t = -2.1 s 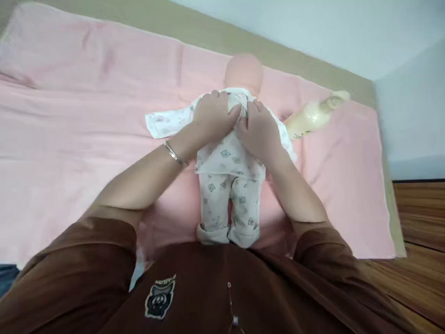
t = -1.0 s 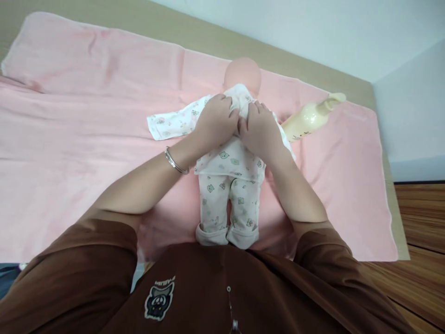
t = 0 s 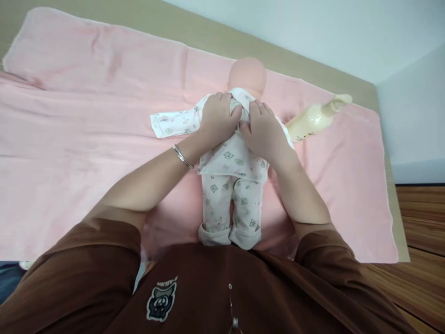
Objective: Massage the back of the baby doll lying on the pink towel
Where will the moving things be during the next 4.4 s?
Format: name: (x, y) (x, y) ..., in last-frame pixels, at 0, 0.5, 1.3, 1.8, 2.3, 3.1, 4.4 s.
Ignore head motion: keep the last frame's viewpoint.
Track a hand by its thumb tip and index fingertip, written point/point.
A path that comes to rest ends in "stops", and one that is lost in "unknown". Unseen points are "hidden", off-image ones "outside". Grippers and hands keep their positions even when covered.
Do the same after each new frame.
left hand: (237, 106)/(236, 110) (240, 104)/(234, 107) (236, 107)/(235, 106) (240, 110)/(241, 113) (244, 118)/(244, 114) unknown
right hand: (243, 121)/(244, 110) (243, 106)/(252, 110) (244, 107)/(254, 109) (243, 114)/(250, 114) (253, 109)/(254, 112) (246, 112)/(252, 101) (242, 117)/(243, 107)

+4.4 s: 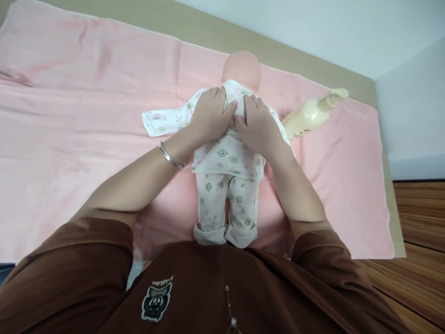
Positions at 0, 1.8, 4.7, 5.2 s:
left hand: (232, 102)/(232, 103) (231, 97)/(230, 98) (230, 96)/(227, 97) (227, 94)/(223, 90)
right hand: (236, 113)/(238, 103) (238, 125)/(233, 89) unknown

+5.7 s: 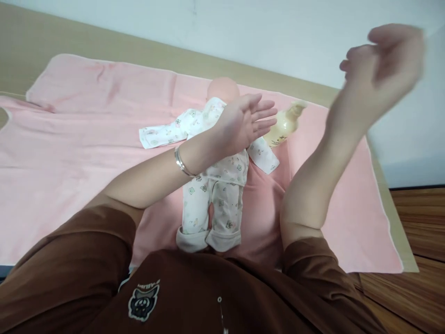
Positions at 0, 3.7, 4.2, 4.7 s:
left hand: (257, 97)/(274, 104) (199, 60)/(208, 64) (223, 107)/(229, 99) (224, 122)/(230, 115)

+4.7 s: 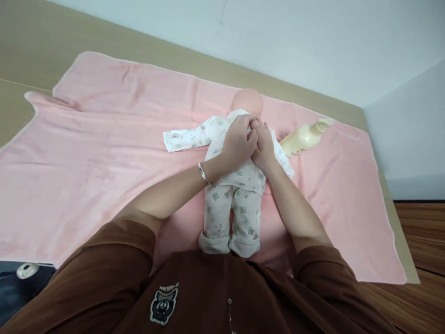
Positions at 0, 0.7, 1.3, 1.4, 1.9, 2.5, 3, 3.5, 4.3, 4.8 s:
left hand: (250, 131)/(256, 125) (232, 127)/(236, 121) (230, 126)/(236, 120) (232, 128)/(236, 120) (235, 127)/(235, 118) (240, 134)/(240, 121) (241, 136)/(245, 125) (241, 140)/(243, 121) (237, 136)/(242, 128) (241, 129)/(238, 120)
right hand: (249, 134)/(246, 119) (233, 147)/(226, 130) (235, 145)/(228, 128) (238, 139)/(234, 121) (236, 139)/(233, 122) (241, 136)/(247, 122) (246, 134)/(254, 120) (251, 131)/(253, 123) (247, 132)/(257, 119) (245, 138)/(248, 129)

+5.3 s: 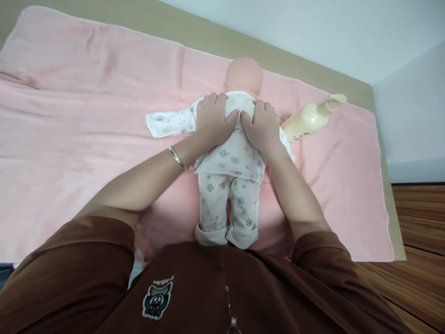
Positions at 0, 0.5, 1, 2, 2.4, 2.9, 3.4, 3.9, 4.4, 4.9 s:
left hand: (238, 107)/(230, 103) (237, 110)/(232, 102) (231, 111)/(236, 114) (231, 107)/(227, 101) (231, 108)/(228, 106) (231, 116)/(237, 116) (232, 112)/(232, 111) (232, 119)/(237, 116) (228, 107)/(226, 97) (231, 119)/(238, 115)
right hand: (242, 112)/(251, 109) (242, 110)/(253, 107) (243, 117)/(251, 105) (243, 115)/(251, 99) (244, 114)/(249, 103) (246, 114)/(254, 101) (243, 121)/(246, 105) (245, 109)/(256, 99) (237, 127)/(245, 107) (244, 110)/(251, 100)

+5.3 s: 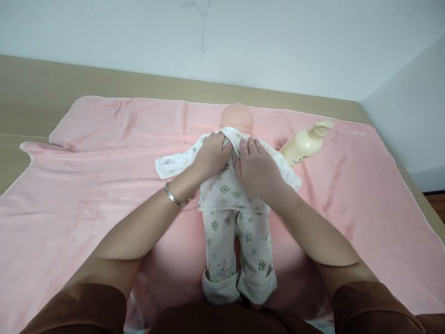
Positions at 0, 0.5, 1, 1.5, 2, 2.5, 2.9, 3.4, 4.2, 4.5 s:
left hand: (228, 143)/(231, 149) (234, 155)/(232, 142) (230, 145)/(225, 137) (231, 143)/(225, 142) (230, 142)/(226, 139) (233, 141)/(226, 139) (232, 153)/(235, 144) (234, 147)/(233, 142) (241, 152)/(235, 144) (242, 161)/(239, 153)
right hand: (237, 156)/(243, 138) (243, 143)/(249, 132) (240, 146)/(244, 142) (242, 142)/(247, 140) (242, 141)/(247, 139) (242, 141)/(247, 139) (241, 139)/(247, 137) (237, 154)/(237, 142) (249, 153)/(246, 156) (246, 147)/(244, 139)

